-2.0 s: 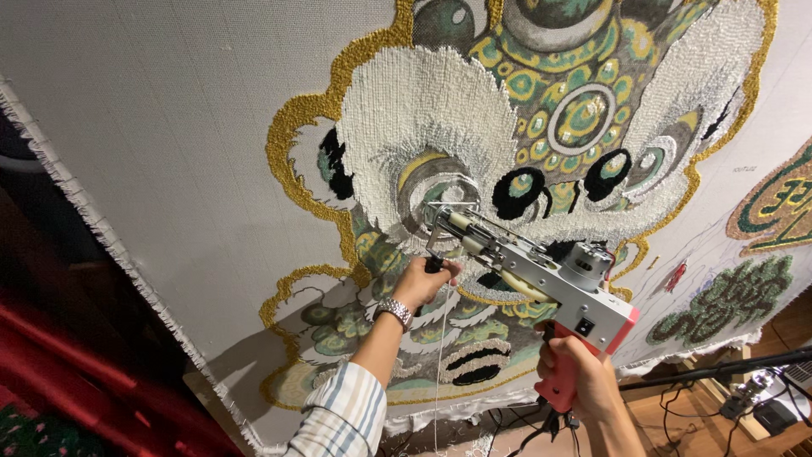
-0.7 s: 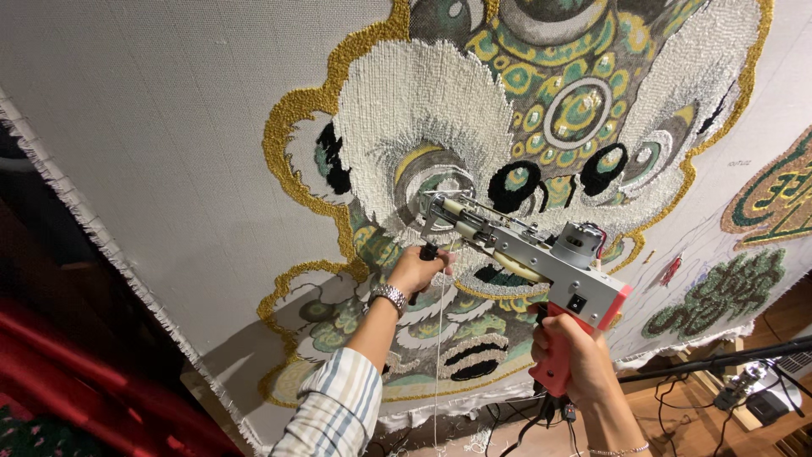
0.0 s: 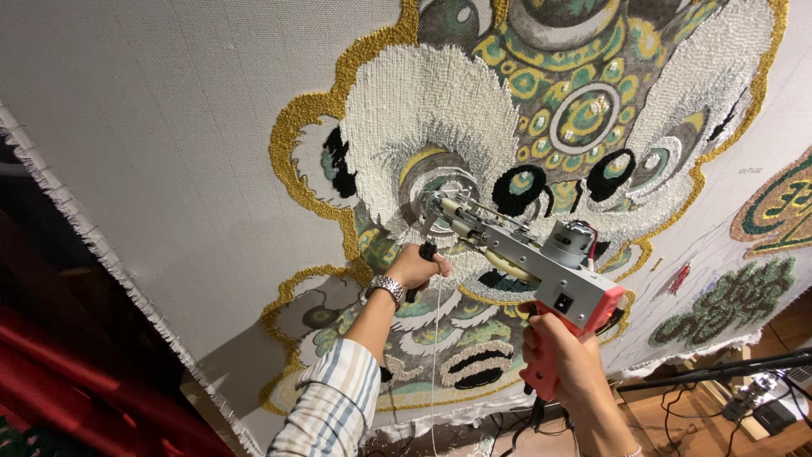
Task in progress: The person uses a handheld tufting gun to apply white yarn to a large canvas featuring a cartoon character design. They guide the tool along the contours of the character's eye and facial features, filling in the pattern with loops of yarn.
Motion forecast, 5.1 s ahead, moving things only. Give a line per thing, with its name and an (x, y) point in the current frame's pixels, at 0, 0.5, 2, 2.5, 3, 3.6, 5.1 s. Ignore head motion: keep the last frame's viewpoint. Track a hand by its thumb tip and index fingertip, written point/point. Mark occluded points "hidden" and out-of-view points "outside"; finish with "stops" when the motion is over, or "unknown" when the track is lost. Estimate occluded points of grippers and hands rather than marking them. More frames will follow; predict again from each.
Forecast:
red and silver tufting gun: (540, 264) (523, 263) (524, 257) (526, 257) (531, 258) (589, 266) (569, 262)
white yarn strand: (436, 328) (452, 324) (453, 327) (457, 336) (455, 328) (483, 325) (473, 329)
left hand: (447, 262)/(442, 273) (444, 248)/(436, 261) (436, 235)/(428, 254) (436, 230)/(426, 252) (439, 231)/(427, 246) (496, 256)/(491, 254) (475, 255)/(475, 260)
right hand: (537, 318)/(525, 311) (516, 315)/(512, 310) (507, 309)/(499, 309) (509, 306)/(498, 306) (511, 308)/(496, 303) (598, 330)/(570, 321) (574, 323)/(545, 313)

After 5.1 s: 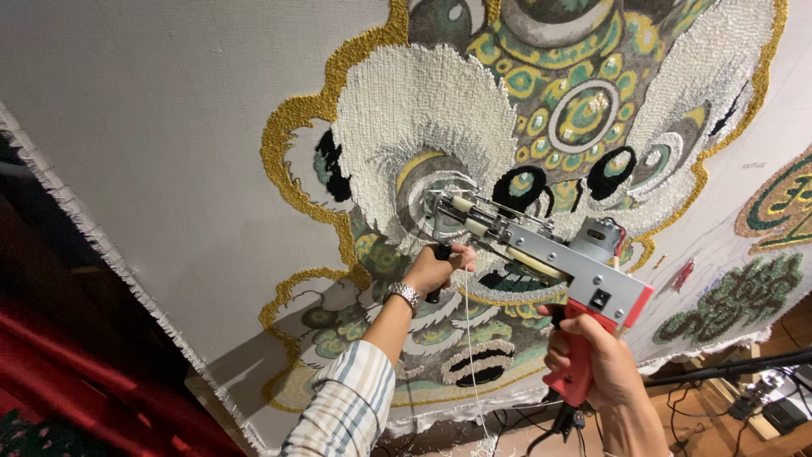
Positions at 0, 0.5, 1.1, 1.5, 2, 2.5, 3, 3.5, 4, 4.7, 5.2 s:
red and silver tufting gun: (563, 260) (592, 275) (572, 262) (561, 257) (516, 260) (495, 263) (502, 259) (552, 266) (590, 276) (565, 269) (528, 263)
white yarn strand: (468, 328) (479, 335) (468, 330) (465, 327) (458, 327) (467, 320) (473, 327) (491, 323) (495, 330) (473, 330) (461, 326)
left hand: (469, 253)/(470, 258) (479, 266)/(484, 268) (467, 256)/(472, 263) (464, 253)/(465, 260) (449, 241)/(443, 253) (418, 227)/(407, 241) (421, 220)/(410, 234) (474, 239)/(473, 244) (492, 253)/(491, 262) (475, 256)/(476, 263) (459, 244)/(455, 257)
right hand: (567, 322)/(539, 312) (599, 342)/(568, 331) (577, 325)/(547, 315) (561, 320)/(539, 308) (516, 319)/(509, 306) (487, 313)/(484, 308) (490, 309)/(490, 311) (544, 328)/(528, 306) (588, 343)/(563, 321) (564, 333)/(542, 315) (519, 320)/(514, 306)

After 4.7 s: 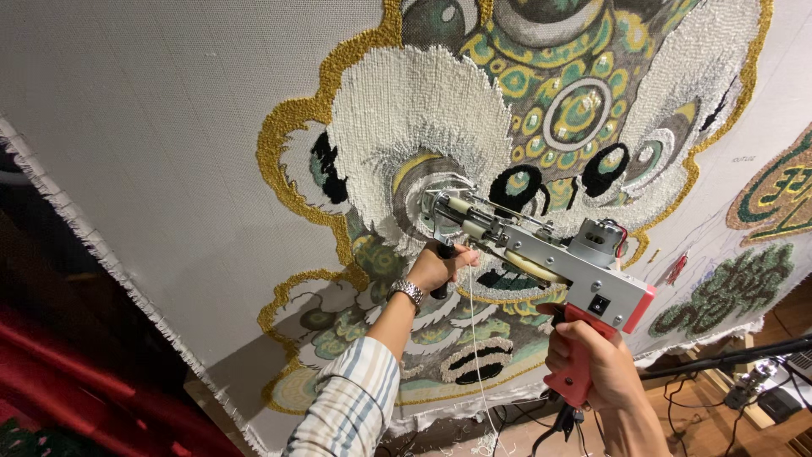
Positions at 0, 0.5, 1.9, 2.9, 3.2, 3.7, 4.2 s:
red and silver tufting gun: (563, 264) (527, 259) (521, 253) (586, 260) (600, 273) (609, 285) (620, 295)
white yarn strand: (473, 328) (461, 324) (453, 319) (489, 320) (494, 320) (509, 331) (513, 332)
left hand: (474, 253)/(474, 260) (458, 242)/(453, 255) (440, 219)/(433, 238) (487, 245)/(485, 244) (492, 242)/(492, 242) (422, 200)/(413, 193) (412, 200)/(407, 199)
right hand: (564, 327)/(541, 310) (520, 316)/(514, 302) (496, 304)/(489, 300) (586, 324)/(564, 316) (596, 339)/(566, 322) (598, 349)/(575, 335) (612, 360)/(585, 342)

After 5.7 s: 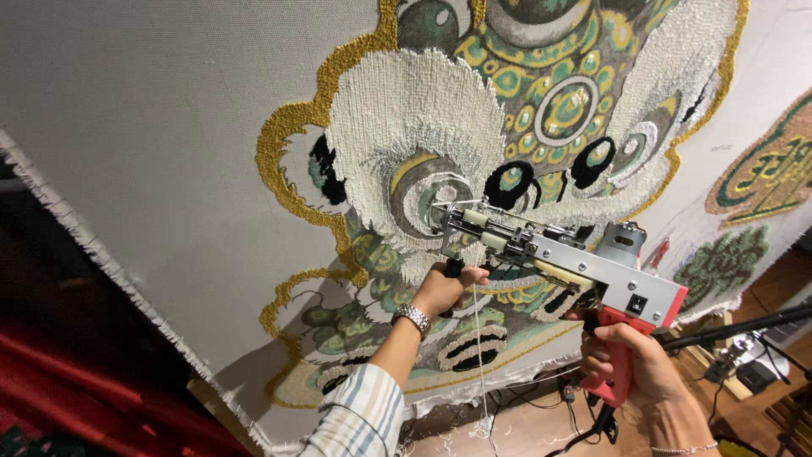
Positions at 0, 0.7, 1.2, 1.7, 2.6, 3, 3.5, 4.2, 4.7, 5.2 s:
red and silver tufting gun: (590, 267) (560, 275) (556, 271) (525, 257) (506, 256) (508, 254) (513, 251) (516, 247) (520, 248) (524, 246)
white yarn strand: (478, 338) (443, 340) (437, 338) (435, 331) (450, 327) (460, 310) (459, 313) (459, 314) (460, 314) (452, 312)
left hand: (477, 271)/(484, 275) (452, 265)/(456, 269) (450, 262)/(451, 267) (438, 251)/(436, 253) (425, 231)/(417, 248) (426, 228)/(419, 247) (429, 223)/(421, 243) (428, 220)/(418, 236) stops
right hand: (601, 330)/(569, 317) (554, 340)/(535, 327) (545, 336)/(527, 322) (505, 321)/(496, 306) (479, 308)/(473, 306) (483, 305)/(475, 303) (484, 305)/(476, 302) (486, 299)/(474, 293) (486, 295)/(480, 296) (495, 294)/(482, 288)

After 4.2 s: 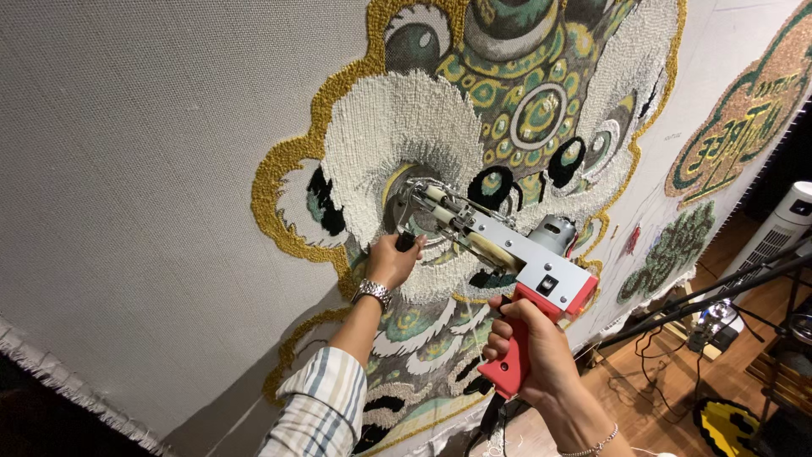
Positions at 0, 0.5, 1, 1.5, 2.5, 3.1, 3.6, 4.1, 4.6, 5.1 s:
red and silver tufting gun: (520, 251) (524, 251) (527, 249) (568, 261) (616, 281) (612, 277) (616, 277) (610, 270) (595, 251) (543, 250)
white yarn strand: (471, 328) (472, 327) (464, 326) (481, 328) (504, 336) (503, 339) (507, 338) (504, 339) (500, 330) (495, 318)
left hand: (425, 238)/(416, 256) (427, 238)/(416, 255) (429, 237)/(416, 255) (471, 250)/(465, 237) (503, 266)/(507, 270) (499, 274)/(502, 282) (506, 274)/(505, 279) (505, 270)/(502, 275) (496, 253)/(492, 260) (465, 242)/(444, 247)
right hand: (508, 307)/(493, 303) (508, 303)/(500, 304) (516, 300)/(500, 296) (564, 326)/(538, 312) (619, 345)/(624, 362) (618, 340)/(614, 349) (624, 339)/(618, 350) (616, 331)/(605, 331) (598, 312)/(580, 295) (581, 296)/(586, 280)

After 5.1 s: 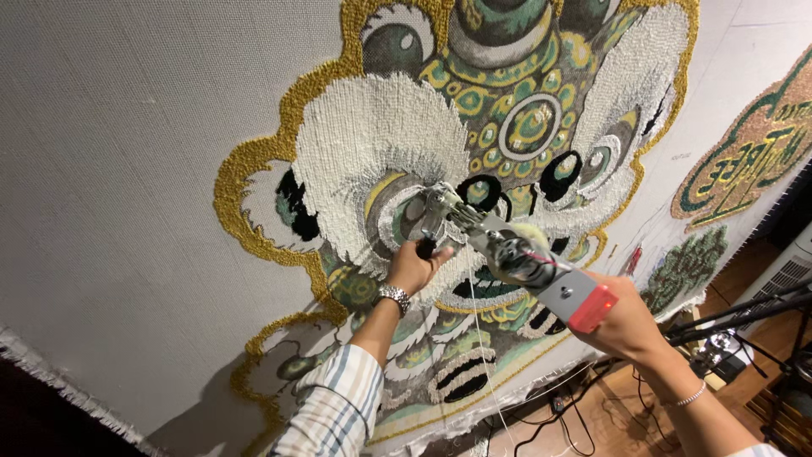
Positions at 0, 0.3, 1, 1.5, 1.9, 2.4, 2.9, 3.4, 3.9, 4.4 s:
red and silver tufting gun: (530, 264) (525, 256) (517, 258) (512, 260) (517, 257) (513, 261) (512, 262) (514, 257) (531, 246) (523, 248)
white yarn strand: (478, 330) (479, 331) (492, 328) (477, 329) (473, 329) (471, 325) (473, 324) (463, 326) (459, 323) (446, 329)
left hand: (453, 250)/(433, 253) (443, 235)/(425, 247) (432, 234)/(422, 249) (429, 236)/(419, 251) (420, 240)/(416, 247) (428, 230)/(414, 243) (425, 230)/(413, 251) (423, 232)/(416, 255) (431, 230)/(413, 252) (425, 236)/(418, 258)
right hand: (563, 316)/(569, 299) (567, 301)/(568, 280) (558, 312)/(553, 277) (552, 314)/(550, 279) (559, 306)/(554, 263) (561, 303)/(549, 261) (569, 297)/(547, 255) (569, 281)/(546, 246) (581, 231)/(554, 210) (574, 234)/(546, 208)

